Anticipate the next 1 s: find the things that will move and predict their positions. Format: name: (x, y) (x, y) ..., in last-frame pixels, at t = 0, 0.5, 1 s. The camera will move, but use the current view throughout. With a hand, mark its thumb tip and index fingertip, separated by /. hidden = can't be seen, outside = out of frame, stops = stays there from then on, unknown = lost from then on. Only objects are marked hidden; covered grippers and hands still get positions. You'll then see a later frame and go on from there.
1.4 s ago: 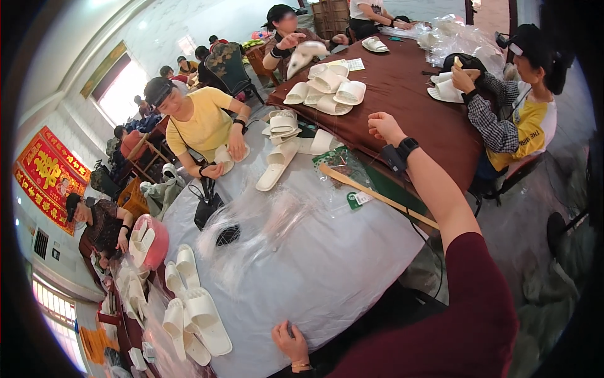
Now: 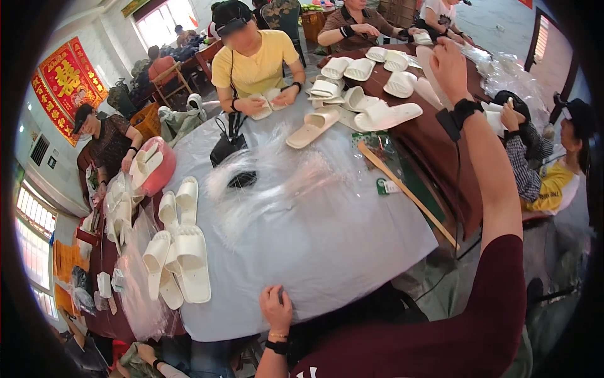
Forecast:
white slide slipper: (432, 70) (391, 183) (322, 245)
white slide slipper: (429, 94) (369, 206) (324, 297)
left hand: (284, 294)/(279, 287) (305, 281)/(299, 267) (283, 287)/(266, 272)
right hand: (434, 55)/(436, 51) (382, 145)/(392, 140) (334, 241)/(335, 224)

